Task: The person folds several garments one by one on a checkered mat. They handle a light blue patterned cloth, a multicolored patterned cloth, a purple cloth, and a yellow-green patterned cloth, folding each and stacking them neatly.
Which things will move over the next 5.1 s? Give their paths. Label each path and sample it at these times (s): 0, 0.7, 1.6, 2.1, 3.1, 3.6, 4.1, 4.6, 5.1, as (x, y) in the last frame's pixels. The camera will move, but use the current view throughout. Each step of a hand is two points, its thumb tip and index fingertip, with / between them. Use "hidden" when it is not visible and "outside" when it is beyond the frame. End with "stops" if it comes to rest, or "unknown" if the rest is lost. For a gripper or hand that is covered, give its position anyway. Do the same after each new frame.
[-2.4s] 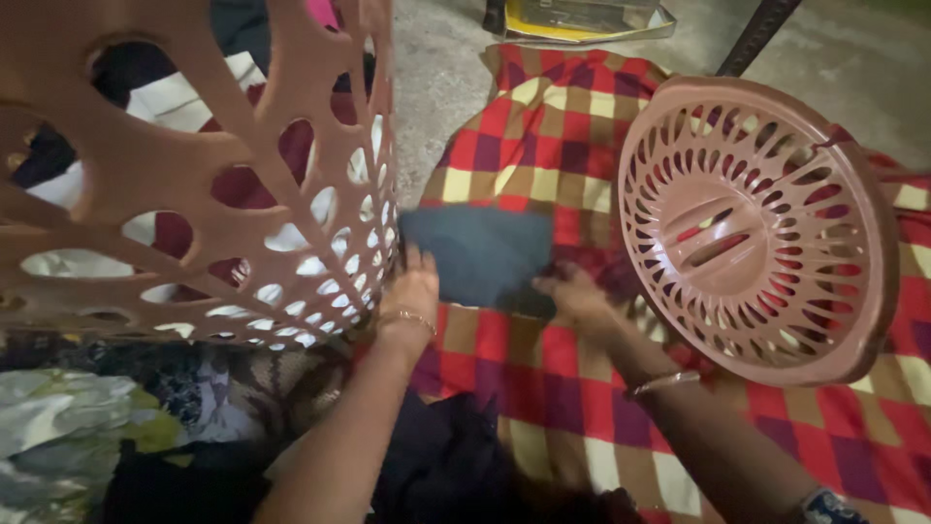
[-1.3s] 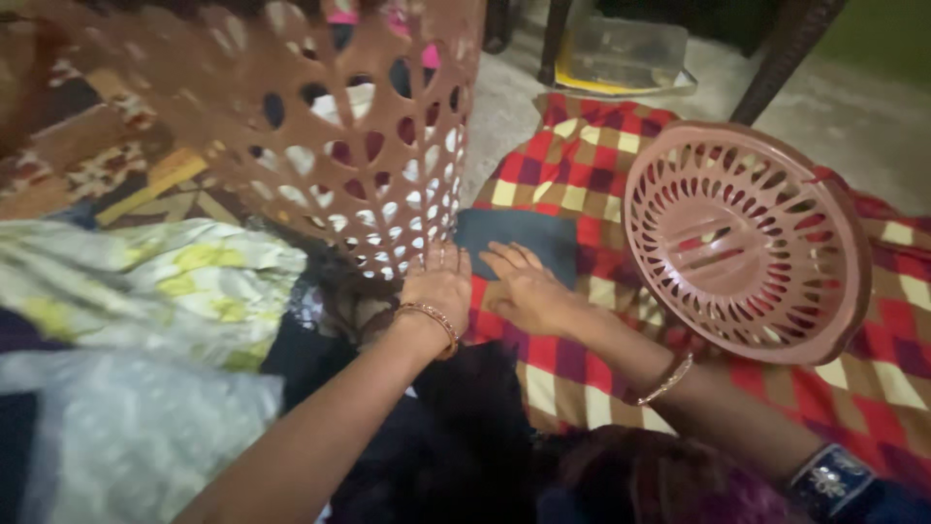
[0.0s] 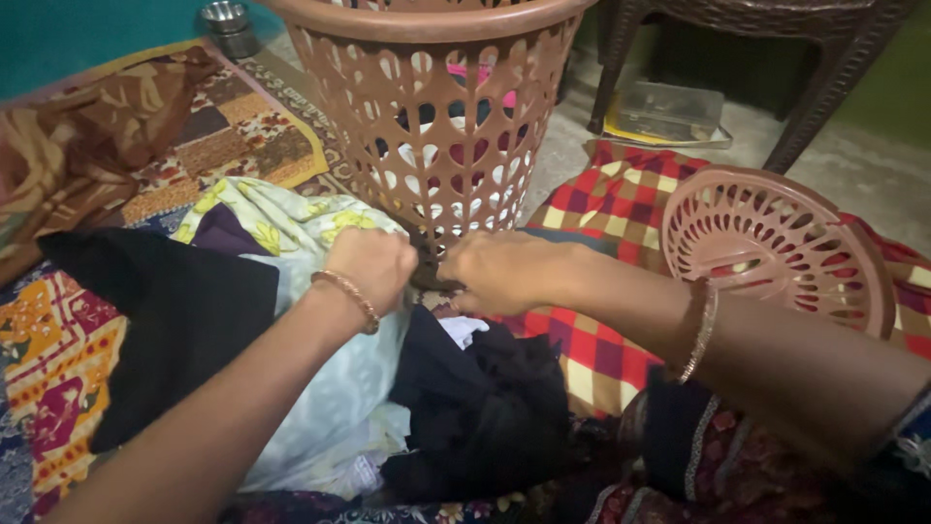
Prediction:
light blue patterned garment: (332, 371) (552, 242) (527, 269) (502, 234) (504, 265) (521, 278) (536, 256) (561, 242) (542, 231)
left hand: (396, 268)/(395, 268) (512, 279)/(482, 230) (525, 200)/(490, 168) (412, 162)/(421, 180) (472, 120)/(474, 106) (500, 192)/(503, 162) (474, 125)/(476, 120) (512, 242)/(496, 215) (417, 144)/(415, 133)
right hand: (453, 313)/(452, 287) (525, 122)/(556, 116) (557, 140)/(547, 128) (570, 148)/(557, 163) (580, 145)/(576, 145) (563, 155)/(541, 140) (565, 180)/(567, 123) (601, 79)/(597, 72) (651, 130)/(645, 128)

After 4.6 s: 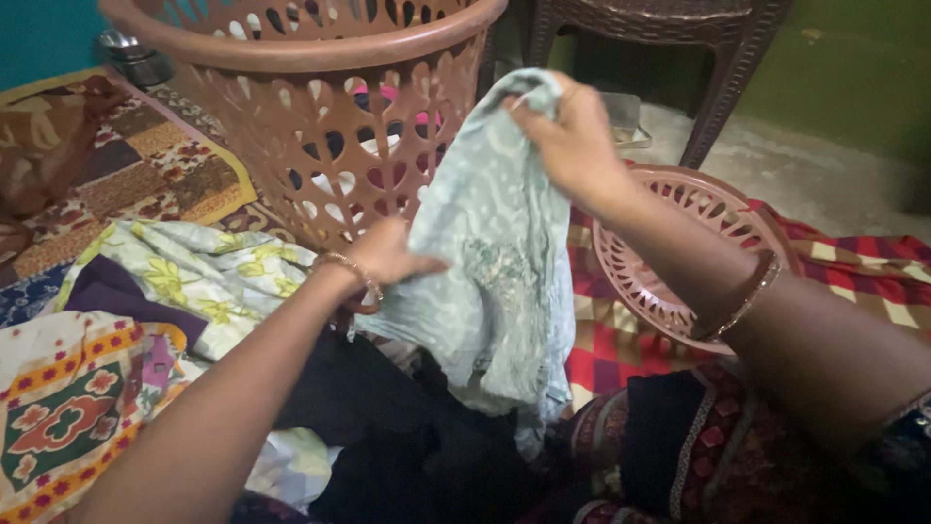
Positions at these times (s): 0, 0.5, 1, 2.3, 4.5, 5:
light blue patterned garment: (492, 262) (475, 251) (483, 269) (498, 268) (633, 201) (615, 222)
left hand: (444, 266)/(427, 240) (338, 175)/(335, 165) (341, 256)/(336, 240) (466, 130)/(466, 138) (550, 285)/(519, 206) (561, 307)/(551, 271)
right hand: (505, 105)/(501, 98) (563, 147)/(558, 146) (580, 197)/(575, 169) (491, 117)/(474, 128) unknown

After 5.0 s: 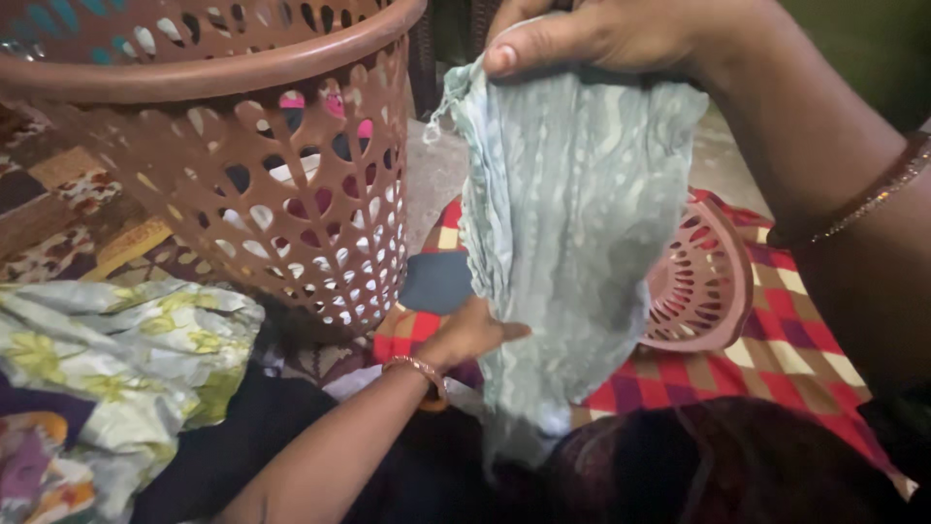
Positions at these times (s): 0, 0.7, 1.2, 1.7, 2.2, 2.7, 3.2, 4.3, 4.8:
light blue patterned garment: (570, 240) (495, 295) (497, 351) (507, 369) (514, 376) (515, 375) (495, 333) (500, 311) (500, 372)
left hand: (527, 327)/(514, 287) (490, 312)/(497, 286) (520, 465)/(532, 428) (484, 409)/(466, 398) (499, 371)/(467, 356) (488, 361)/(480, 355) (445, 299)/(431, 301) (463, 299)/(452, 318) (499, 374)/(457, 351)
right hand: (490, 62)/(492, 66) (517, 352)/(506, 354) (502, 395)/(497, 403) (541, 363)/(551, 343) (547, 392)/(564, 376) (549, 387)/(556, 379) (531, 300)/(530, 287) (542, 307)/(543, 314) (535, 364)/(530, 354)

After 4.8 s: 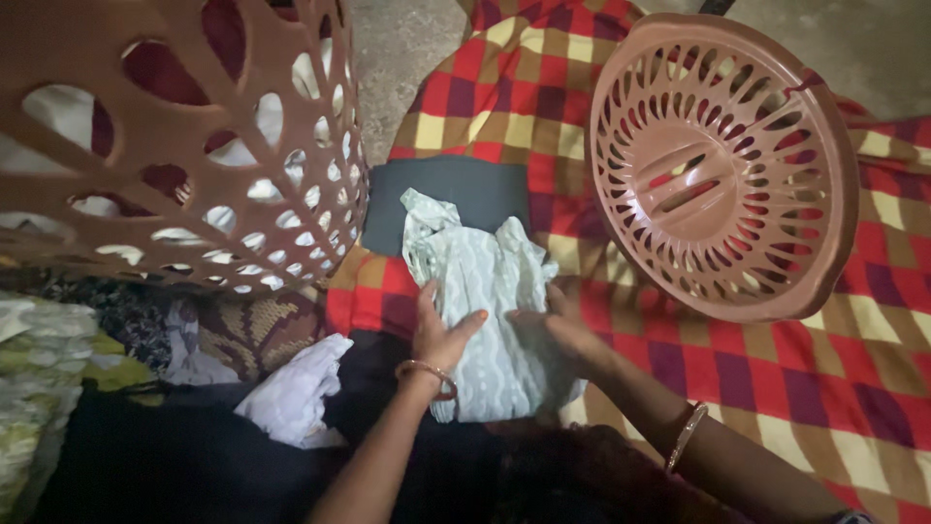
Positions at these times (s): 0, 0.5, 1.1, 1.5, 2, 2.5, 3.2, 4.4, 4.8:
light blue patterned garment: (487, 313) (525, 198) (521, 205) (547, 202) (545, 196) (537, 217) stops
left hand: (485, 313)/(433, 278) (485, 189)/(462, 158) (514, 229)/(472, 190) (517, 234)/(485, 189) (538, 205)/(507, 193) (500, 224)/(465, 185) (470, 271)/(437, 228) (160, 461)/(90, 355) outside
right hand: (533, 304)/(526, 287) (561, 200)/(560, 182) (552, 232)/(579, 198) (581, 246)/(605, 237) (554, 234)/(581, 236) (529, 247)/(550, 205) (508, 267)/(525, 220) (151, 488)/(1, 373) outside/(73, 516)

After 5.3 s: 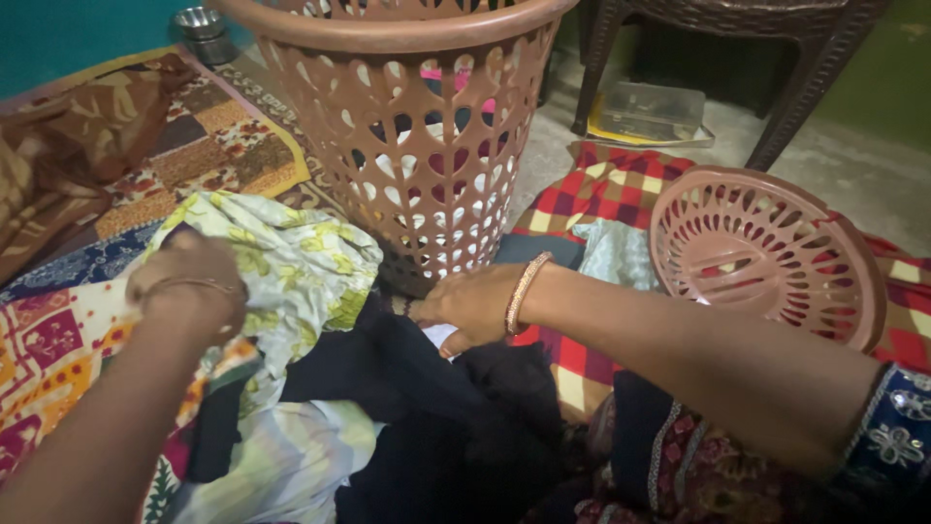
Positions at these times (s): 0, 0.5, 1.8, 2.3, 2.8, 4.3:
multicolored patterned garment: (80, 357) (133, 339) (534, 306) (505, 281) (505, 307) (513, 272)
left hand: (230, 305)/(218, 276) (341, 233)/(322, 231) (512, 316)/(472, 267) (407, 179)/(433, 141) (447, 227)/(402, 176) (449, 263)/(432, 250)
right hand: (451, 359)/(416, 320) (379, 342)/(367, 273) (491, 125)/(493, 100) (486, 286)/(493, 190) (542, 207)/(541, 219) (627, 114)/(617, 85)

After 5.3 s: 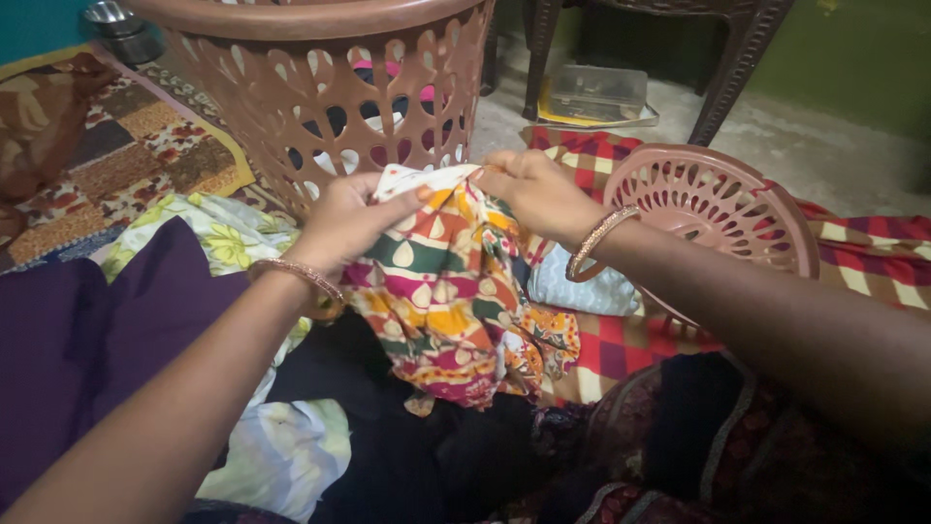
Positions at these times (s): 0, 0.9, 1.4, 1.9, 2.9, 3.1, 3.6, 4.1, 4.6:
multicolored patterned garment: (444, 284) (466, 311) (449, 290) (451, 281) (465, 272) (455, 266) (467, 285) (473, 286) (469, 330)
left hand: (422, 196)/(420, 199) (443, 221)/(433, 161) (414, 168)/(420, 170) (387, 225)/(357, 180) (327, 222)/(345, 215) (325, 161)/(337, 159) (357, 202)/(360, 196) (365, 183)/(385, 200) (451, 195)/(472, 213)
right hand: (474, 181)/(467, 194) (450, 184)/(448, 160) (493, 283)/(498, 261) (500, 226)/(509, 208) (597, 158)/(593, 155) (608, 133)/(583, 140) (562, 191)/(553, 186) (547, 164)/(542, 179) (464, 224)/(451, 187)

